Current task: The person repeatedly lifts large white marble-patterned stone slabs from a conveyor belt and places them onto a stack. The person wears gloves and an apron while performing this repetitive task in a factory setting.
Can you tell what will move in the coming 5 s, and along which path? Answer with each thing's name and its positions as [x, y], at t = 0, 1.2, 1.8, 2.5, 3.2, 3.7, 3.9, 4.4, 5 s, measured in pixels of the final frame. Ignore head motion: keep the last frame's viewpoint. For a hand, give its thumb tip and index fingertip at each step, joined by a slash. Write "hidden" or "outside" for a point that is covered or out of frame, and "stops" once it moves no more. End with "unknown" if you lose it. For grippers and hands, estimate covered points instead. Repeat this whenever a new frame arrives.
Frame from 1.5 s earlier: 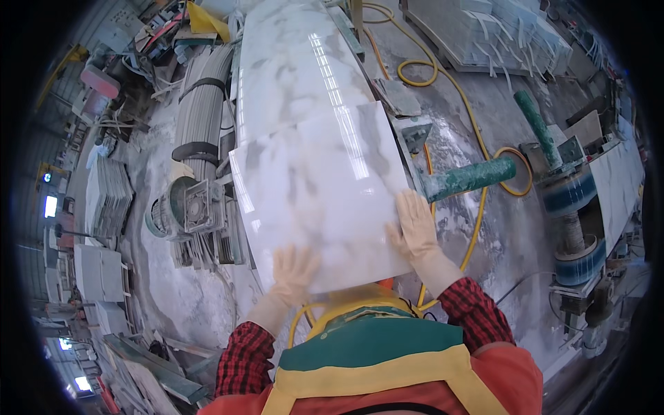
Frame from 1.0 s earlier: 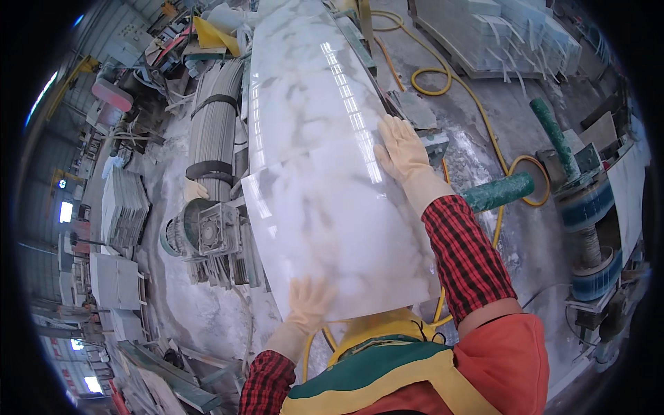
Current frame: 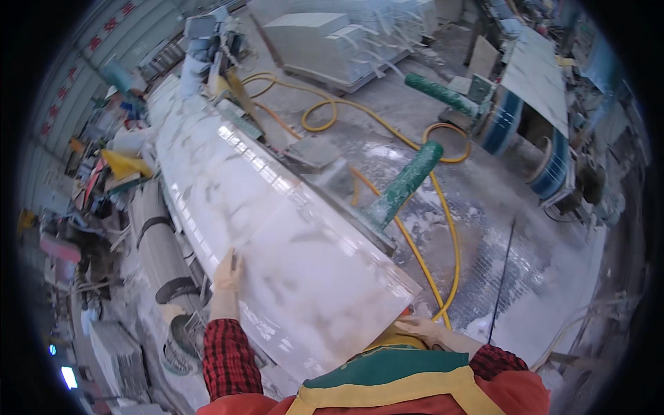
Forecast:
white marble-patterned slab: [311, 280] [462, 153] [521, 172] [530, 128] [535, 117] [534, 119] [535, 118] [540, 112] [540, 106]
left hand: [243, 258]/[231, 247] [349, 154]/[346, 172] [461, 148]/[446, 158] [481, 122]/[473, 133] [485, 112]/[473, 120] [484, 113]/[471, 119] [485, 112]/[472, 118] [497, 108]/[494, 97] [509, 117]/[511, 106]
right hand: [396, 327]/[394, 323] [539, 188]/[533, 188] [552, 192]/[549, 196] [544, 234]/[542, 235] [553, 192]/[550, 198] [553, 190]/[552, 196] [554, 187]/[552, 194] [556, 184]/[551, 189] [558, 179]/[566, 175]

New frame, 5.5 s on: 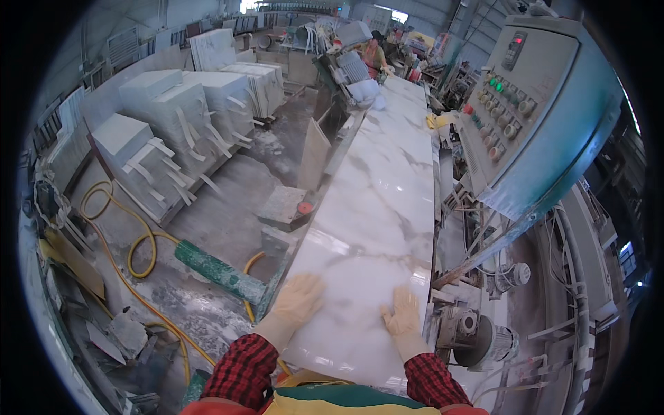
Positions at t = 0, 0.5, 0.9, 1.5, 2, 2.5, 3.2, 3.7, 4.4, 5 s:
white marble-patterned slab: [358, 309] [350, 317] [353, 314] [350, 320] [343, 301] stops
left hand: [321, 302]/[323, 284] [220, 359]/[215, 343] [215, 390]/[202, 377] outside outside outside unknown
right hand: [383, 308]/[398, 289] [275, 333]/[275, 312] [292, 339]/[286, 320] [394, 361]/[389, 344] [398, 356]/[397, 342] outside outside outside outside outside

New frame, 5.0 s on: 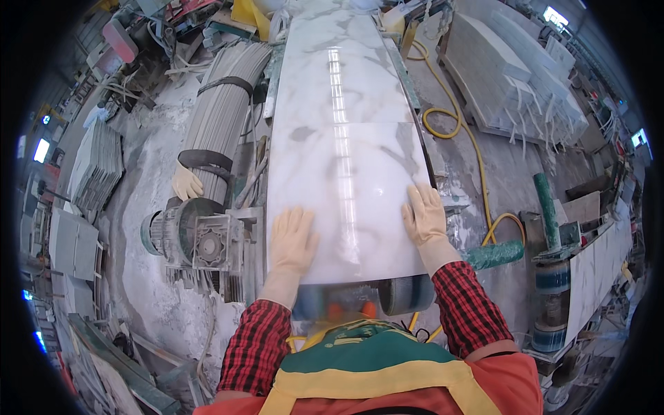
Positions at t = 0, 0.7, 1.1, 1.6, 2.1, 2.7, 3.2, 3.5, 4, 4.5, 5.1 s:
white marble-patterned slab: [348, 199] [350, 203] [351, 205] [350, 209] [351, 211] [353, 214] [352, 218] [354, 221] [354, 224] [355, 228] [356, 232]
left hand: [315, 236]/[308, 212] [312, 239]/[307, 217] [312, 242]/[306, 220] [312, 247]/[306, 225] [312, 249]/[306, 227] [311, 253]/[306, 231] [310, 256]/[304, 234] [310, 259]/[305, 237] [311, 262]/[306, 240] unknown
right hand: [407, 206]/[412, 187] [407, 206]/[412, 187] [409, 208]/[412, 190] [410, 212]/[412, 192] [410, 214]/[413, 196] [411, 218]/[414, 200] [412, 220]/[414, 204] [412, 222]/[415, 206] [412, 225]/[415, 209] [413, 229]/[416, 212] [413, 233]/[416, 216]

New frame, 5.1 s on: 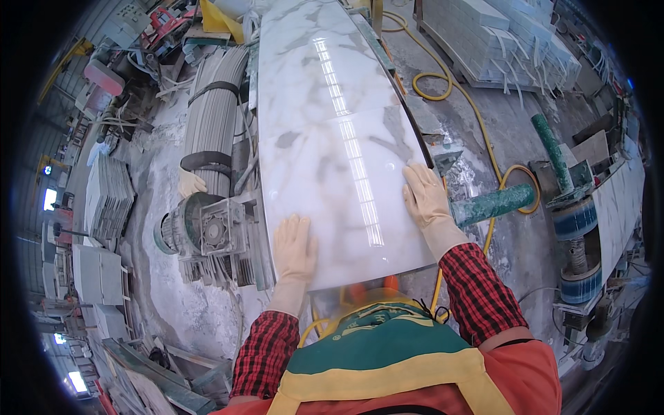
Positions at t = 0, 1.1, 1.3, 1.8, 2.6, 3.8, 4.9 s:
white marble-patterned slab: [348, 194] [348, 202] [347, 202] [351, 206] [346, 213] [350, 225] [374, 227]
right hand: [408, 187]/[408, 170] [410, 196]/[411, 177] [411, 197]/[414, 176] [425, 252]/[434, 225] [391, 143]/[397, 124] [426, 276]/[437, 250] [419, 294]/[420, 284]

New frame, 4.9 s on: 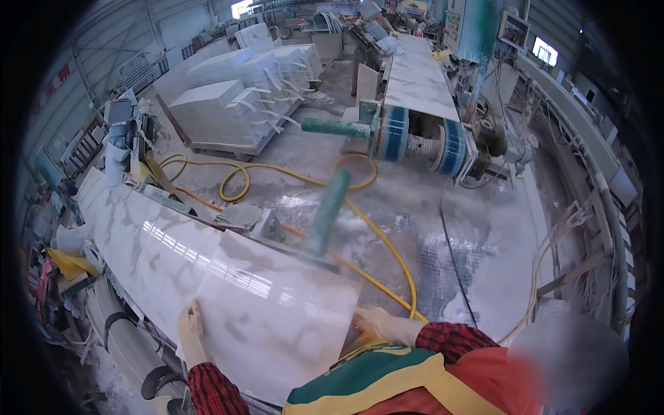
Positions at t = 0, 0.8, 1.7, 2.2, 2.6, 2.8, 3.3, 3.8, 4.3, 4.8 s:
white marble-patterned slab: [275, 316] [293, 245] [407, 180] [410, 157] [411, 153] [410, 156] [411, 154] [412, 151] [412, 151] [411, 143]
left hand: [192, 304]/[194, 314] [197, 267]/[198, 283] [352, 169]/[343, 183] [363, 141]/[358, 156] [367, 139]/[360, 154] [366, 141]/[357, 154] [369, 139]/[360, 152] [370, 135]/[363, 150] [367, 135]/[364, 150] [372, 136]/[361, 136]
right hand: [351, 311]/[347, 306] [366, 250]/[364, 248] [449, 164]/[456, 168] [459, 177]/[455, 181] [456, 190]/[457, 194] [458, 195]/[456, 196] [458, 184]/[459, 193] [457, 175]/[458, 184] [455, 183]/[459, 188] [431, 154]/[436, 144]

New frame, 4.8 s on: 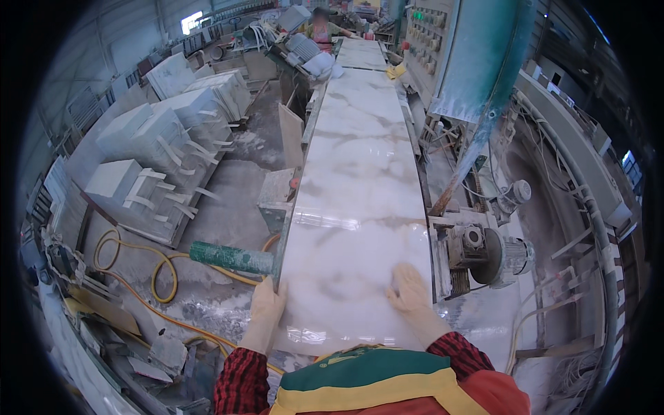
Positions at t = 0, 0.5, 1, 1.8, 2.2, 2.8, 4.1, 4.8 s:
white marble-patterned slab: [355, 282] [356, 280] [356, 277] [358, 271] [352, 262] [342, 255] [350, 267] [352, 260]
left hand: [289, 286]/[276, 279] [307, 338]/[316, 318] [303, 334]/[316, 313] [304, 325]/[320, 305] [318, 310]/[328, 295] [310, 320]/[313, 299] outside outside
right hand: [388, 291]/[397, 268] [384, 282]/[392, 261] [382, 286]/[388, 266] [383, 285]/[388, 266] [370, 309]/[365, 288] [359, 313]/[348, 294] [363, 315]/[345, 291] [367, 308]/[351, 281]

